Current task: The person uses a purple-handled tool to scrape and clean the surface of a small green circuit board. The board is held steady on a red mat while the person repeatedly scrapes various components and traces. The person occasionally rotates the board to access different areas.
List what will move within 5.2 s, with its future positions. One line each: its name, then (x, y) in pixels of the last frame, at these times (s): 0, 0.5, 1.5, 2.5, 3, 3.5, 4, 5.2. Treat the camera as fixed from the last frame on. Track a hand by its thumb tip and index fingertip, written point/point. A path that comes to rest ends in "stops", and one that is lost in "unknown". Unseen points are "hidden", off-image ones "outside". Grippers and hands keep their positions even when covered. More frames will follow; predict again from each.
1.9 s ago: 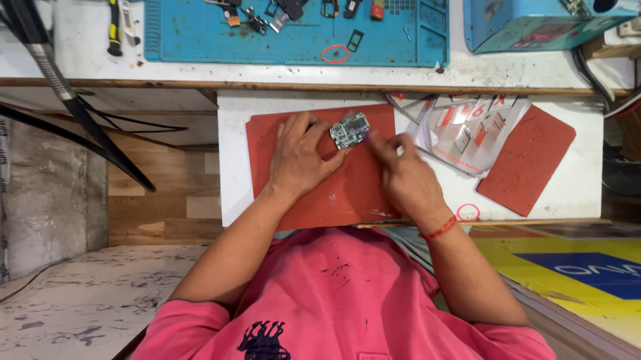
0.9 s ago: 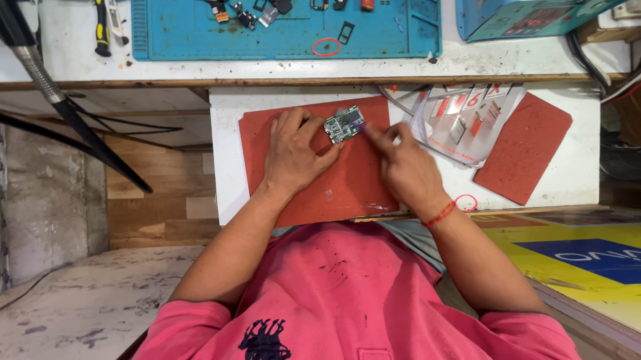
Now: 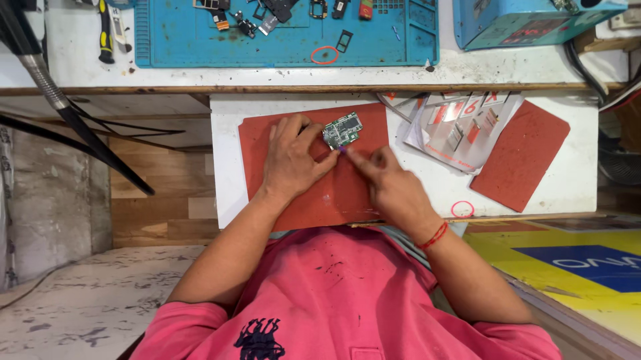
purple-handled cleaning brush: (346, 151) (359, 130) (365, 130) (348, 151) (358, 153) (348, 150) (347, 147) (351, 145)
right hand: (372, 178)/(348, 151) (383, 160)/(363, 130) (386, 160)/(371, 130) (376, 176)/(352, 149) (385, 180)/(363, 151) (372, 179)/(352, 148) (370, 174)/(352, 148) (380, 174)/(356, 143)

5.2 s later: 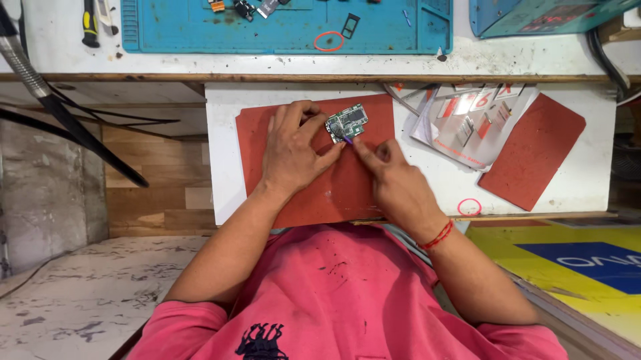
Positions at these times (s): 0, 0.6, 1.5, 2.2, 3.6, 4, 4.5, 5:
purple-handled cleaning brush: (351, 142) (364, 133) (351, 123) (360, 133) (360, 133) (340, 142) (337, 138) (345, 132)
right hand: (381, 173)/(356, 140) (389, 160)/(367, 128) (380, 151)/(355, 118) (387, 165)/(364, 133) (383, 162)/(367, 133) (370, 171)/(346, 142) (374, 166)/(345, 139) (384, 157)/(358, 128)

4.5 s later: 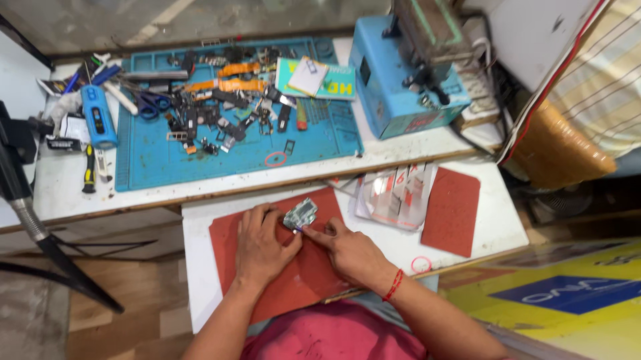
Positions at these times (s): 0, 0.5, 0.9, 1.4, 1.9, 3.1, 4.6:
purple-handled cleaning brush: (299, 228) (306, 222) (324, 209) (321, 224) (314, 233) (311, 233) (317, 214)
right hand: (334, 246)/(306, 227) (340, 237)/(315, 217) (347, 237)/(323, 219) (345, 237)/(323, 216) (347, 242)/(322, 220) (341, 247)/(317, 228) (340, 235)/(318, 215)

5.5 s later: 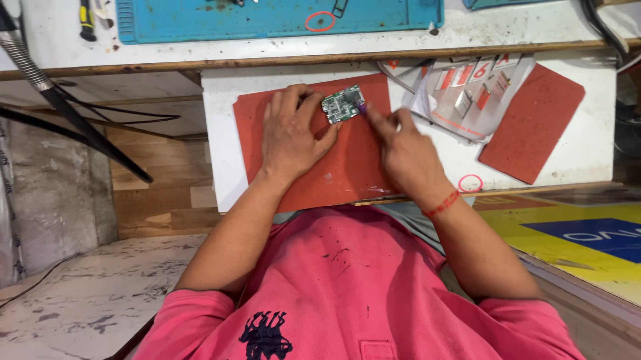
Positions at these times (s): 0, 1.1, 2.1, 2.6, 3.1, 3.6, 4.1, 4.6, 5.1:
small green circuit board: (343, 104) (341, 102) (352, 80) (352, 80) (352, 80) (356, 99) (349, 104) stops
purple-handled cleaning brush: (364, 108) (350, 118) (369, 96) (374, 116) (352, 113) (372, 102) (365, 114) (356, 117) (346, 127)
left hand: (335, 127)/(321, 98) (336, 127)/(321, 100) (496, 274)/(534, 251) (464, 231)/(494, 186) (455, 243)/(478, 197) (348, 128)/(333, 98) (343, 131)/(328, 105) (343, 129)/(329, 104) (338, 132)/(325, 103)
right hand: (389, 136)/(372, 101) (378, 145)/(356, 114) (390, 131)/(372, 101) (406, 146)/(383, 120) (375, 146)/(360, 116) (400, 135)/(378, 99) (394, 144)/(368, 111) (385, 144)/(359, 121) (374, 151)/(351, 126)

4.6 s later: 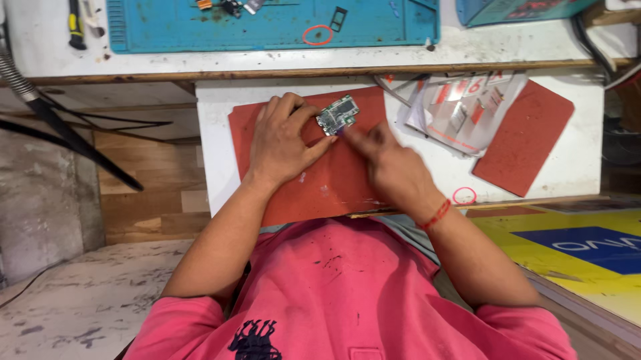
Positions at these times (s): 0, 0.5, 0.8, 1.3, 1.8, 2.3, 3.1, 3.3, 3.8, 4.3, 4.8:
purple-handled cleaning brush: (345, 128) (335, 138) (341, 130) (352, 119) (361, 113) (355, 114) (342, 137) (334, 130) (353, 114) (358, 112) (356, 123)
left hand: (332, 139)/(318, 115) (328, 142)/(315, 114) (329, 138)/(315, 113) (330, 139)/(315, 114) (329, 140)/(313, 116) (329, 137)/(311, 114) (328, 143)/(310, 96) (327, 145)/(313, 107) (329, 142)/(314, 118) stops
right hand: (374, 155)/(348, 131) (363, 162)/(340, 137) (371, 155)/(346, 129) (377, 145)/(355, 117) (385, 139)/(367, 109) (380, 143)/(359, 111) (370, 163)/(347, 130) (363, 159)/(343, 125) (374, 149)/(356, 117) (379, 140)/(363, 106) (381, 159)/(361, 123)

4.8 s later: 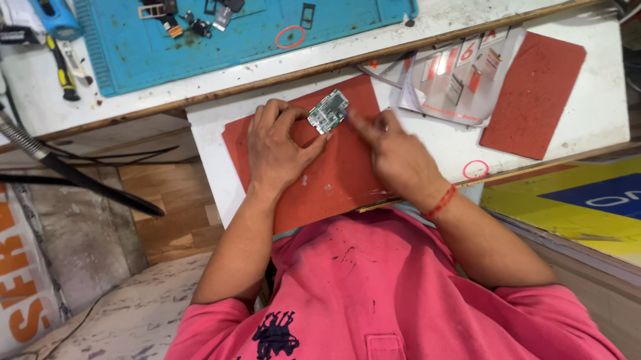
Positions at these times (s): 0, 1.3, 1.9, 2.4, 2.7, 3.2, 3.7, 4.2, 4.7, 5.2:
purple-handled cleaning brush: (347, 113) (354, 131) (354, 116) (341, 117) (331, 121) (330, 123) (331, 126) stops
left hand: (326, 137)/(306, 119) (325, 142)/(309, 118) (324, 136)/(306, 113) (321, 139)/(300, 117) (321, 139)/(300, 114) (319, 142)/(300, 114) (331, 175)/(315, 144) (386, 335)/(384, 299) (332, 141)/(294, 101) (322, 140)/(299, 119)
right hand: (379, 145)/(352, 112) (377, 157)/(358, 126) (375, 148)/(360, 112) (364, 143)/(348, 112) (362, 149)/(332, 120) (363, 146)/(333, 120) (365, 147)/(334, 124) (359, 146)/(334, 125) (359, 149)/(335, 126) (362, 151)/(332, 127)

